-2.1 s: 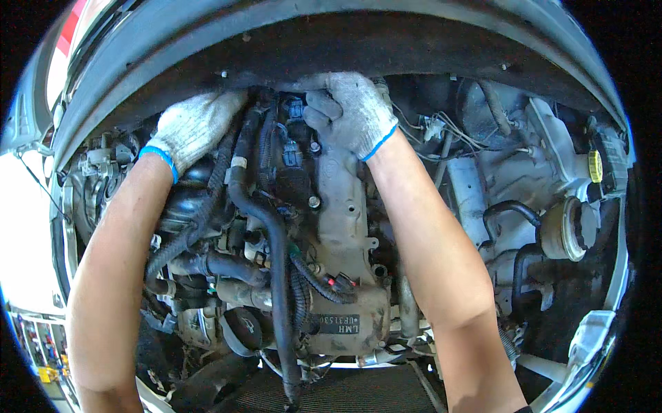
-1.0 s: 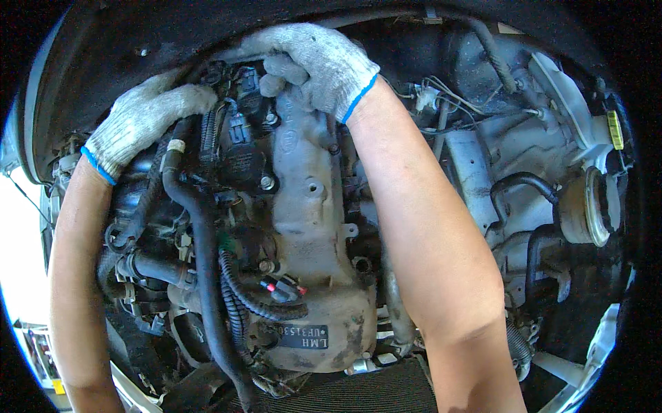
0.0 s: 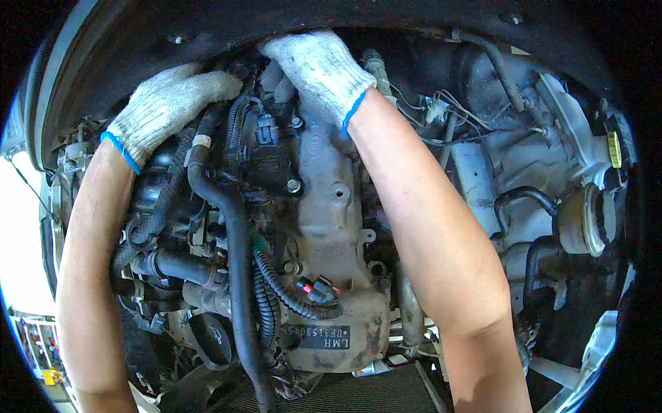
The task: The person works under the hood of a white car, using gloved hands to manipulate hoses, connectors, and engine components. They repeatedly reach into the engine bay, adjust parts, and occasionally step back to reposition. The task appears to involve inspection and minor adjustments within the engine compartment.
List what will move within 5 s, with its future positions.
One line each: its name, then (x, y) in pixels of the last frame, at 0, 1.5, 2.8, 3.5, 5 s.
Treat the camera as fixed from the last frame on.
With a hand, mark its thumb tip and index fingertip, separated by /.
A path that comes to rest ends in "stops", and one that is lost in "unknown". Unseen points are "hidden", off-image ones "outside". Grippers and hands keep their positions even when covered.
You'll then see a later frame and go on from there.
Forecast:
black corrugated wiring harness: (176, 176) (197, 172) (171, 170) (161, 170) (175, 175)
left hand: (225, 89)/(217, 85) (214, 99)/(221, 89) (196, 99)/(198, 98) (198, 91)/(193, 91) (196, 108)/(198, 102)
right hand: (260, 49)/(256, 53) (242, 55)/(236, 65) (252, 63)/(243, 66) (238, 69)/(229, 60) (230, 53)/(226, 50)

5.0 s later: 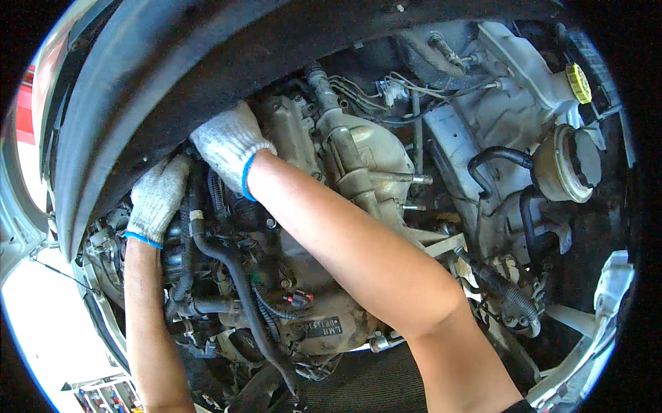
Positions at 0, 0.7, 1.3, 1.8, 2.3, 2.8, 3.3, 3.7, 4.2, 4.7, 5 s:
black corrugated wiring harness: (186, 232) (189, 227) (192, 229) (186, 223) (173, 226) (177, 224) (191, 223) (198, 220) (189, 184) (184, 188) (194, 226)
left hand: (182, 173)/(182, 166) (176, 172)/(184, 161) (184, 161)/(180, 156) (178, 156)/(177, 151) (169, 152)/(163, 149) (173, 157)/(171, 149) (182, 175)/(180, 165) (150, 231)/(150, 201) (199, 229)/(189, 207) (188, 227)/(187, 211) (147, 213)/(148, 199)
right hand: (188, 121)/(185, 117) (183, 123)/(194, 133) (191, 119)/(198, 121) (203, 137)/(200, 143) (215, 140)/(208, 142) (199, 150)/(201, 145) (204, 146)/(209, 141) (195, 154)/(201, 140) (204, 145)/(214, 129) (193, 184)/(204, 170) (184, 187)/(198, 176)

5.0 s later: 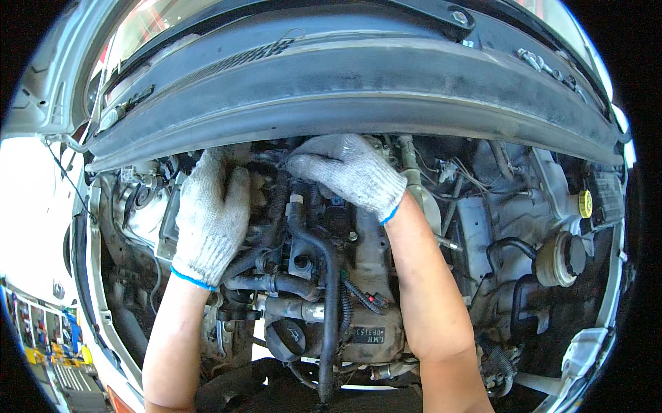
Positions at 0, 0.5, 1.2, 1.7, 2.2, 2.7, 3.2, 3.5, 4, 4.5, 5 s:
left hand: (237, 171)/(243, 159) (248, 173)/(254, 161) (259, 187)/(271, 150) (260, 194)/(272, 158) (245, 175)/(241, 148) (239, 169)/(247, 150) (248, 179)/(258, 155) (277, 185)/(272, 158) (247, 177)/(250, 170) (266, 180)/(266, 173) (285, 180)/(275, 172)
right hand: (292, 168)/(296, 166) (287, 180)/(300, 172) (294, 172)/(304, 170) (290, 173)/(308, 165) (340, 131)/(330, 133) (318, 144)/(326, 136) (324, 131)/(325, 136) (334, 125)/(330, 132) (367, 145)/(344, 146) (337, 139)/(324, 145) (530, 215)/(538, 177)

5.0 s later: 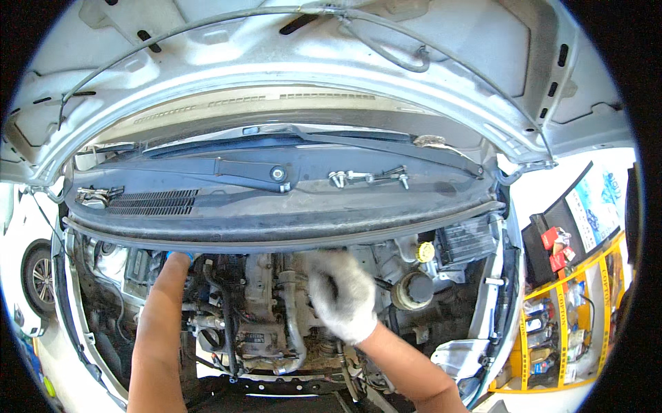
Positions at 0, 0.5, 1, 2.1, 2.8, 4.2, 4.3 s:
left hand: (206, 237)/(200, 229) (196, 230)/(188, 218) (188, 211)/(195, 198) (148, 405)/(146, 399) (153, 407)/(150, 402) (148, 404)/(147, 400) (147, 404)/(147, 400)
right hand: (318, 275)/(316, 258) (427, 380)/(436, 361) (444, 393)/(459, 377) (459, 363)/(471, 350) (408, 404)/(413, 396) (399, 409)/(403, 403) (399, 409)/(403, 403)

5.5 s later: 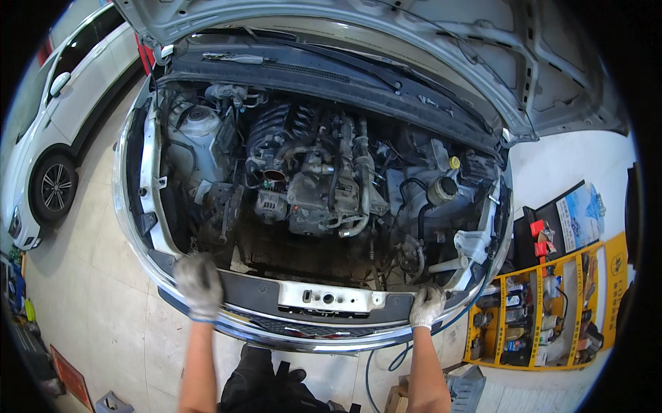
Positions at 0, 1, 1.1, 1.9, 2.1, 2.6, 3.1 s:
left hand: (210, 264)/(208, 261) (64, 362)/(67, 357) (60, 359)/(63, 353) (108, 302)/(108, 300) (131, 221)/(116, 223) (137, 201)/(118, 196) (140, 204)/(120, 196)
right hand: (424, 289)/(426, 287) (426, 281)/(429, 280) (429, 283)/(434, 282) (425, 285)/(432, 281) (427, 290)/(433, 287) (430, 292)/(435, 288) (439, 293)/(440, 290)

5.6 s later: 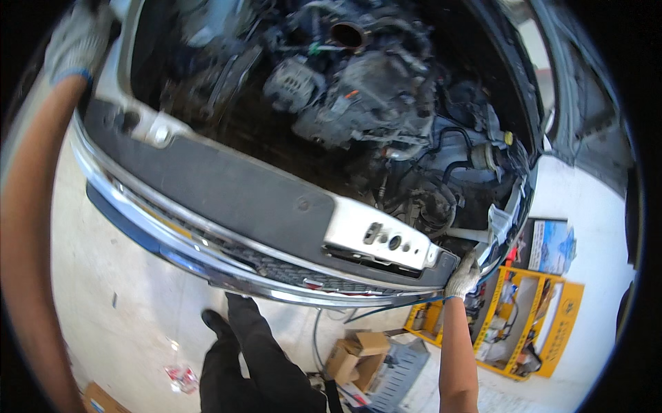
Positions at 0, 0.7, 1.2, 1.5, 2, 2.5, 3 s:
left hand: (102, 15)/(91, 9) (106, 11)/(91, 2) (100, 20)/(88, 5) (102, 20)/(97, 7) (80, 32)/(78, 24) (79, 33)/(71, 27) (76, 36)/(71, 29)
right hand: (472, 252)/(469, 252) (461, 258)/(460, 257) (454, 261)/(451, 260) (451, 265)/(452, 263) (454, 257)/(453, 256) stops

